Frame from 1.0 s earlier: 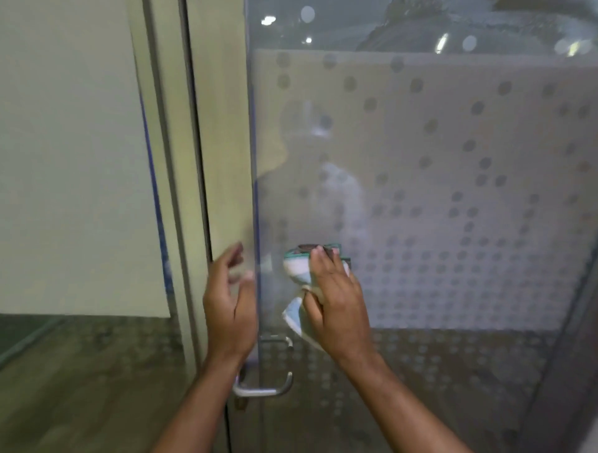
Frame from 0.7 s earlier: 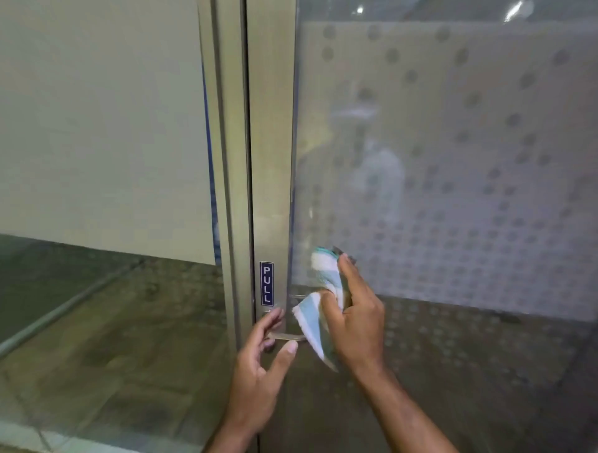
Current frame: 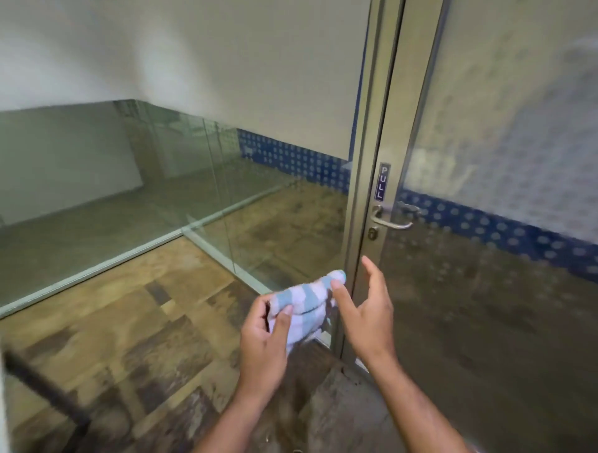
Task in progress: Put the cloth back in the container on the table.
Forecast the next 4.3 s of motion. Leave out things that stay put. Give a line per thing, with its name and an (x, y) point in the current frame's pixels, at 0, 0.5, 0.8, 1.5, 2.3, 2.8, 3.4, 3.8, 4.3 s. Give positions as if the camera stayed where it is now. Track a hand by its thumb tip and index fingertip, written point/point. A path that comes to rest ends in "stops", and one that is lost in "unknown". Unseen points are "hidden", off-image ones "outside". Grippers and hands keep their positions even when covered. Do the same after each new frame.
blue and white striped cloth: (304, 308) outside outside outside outside outside outside stops
left hand: (284, 313)/(287, 311) outside/(83, 448) outside outside outside outside outside outside outside
right hand: (330, 286)/(356, 262) outside/(182, 382) outside outside outside outside outside outside outside

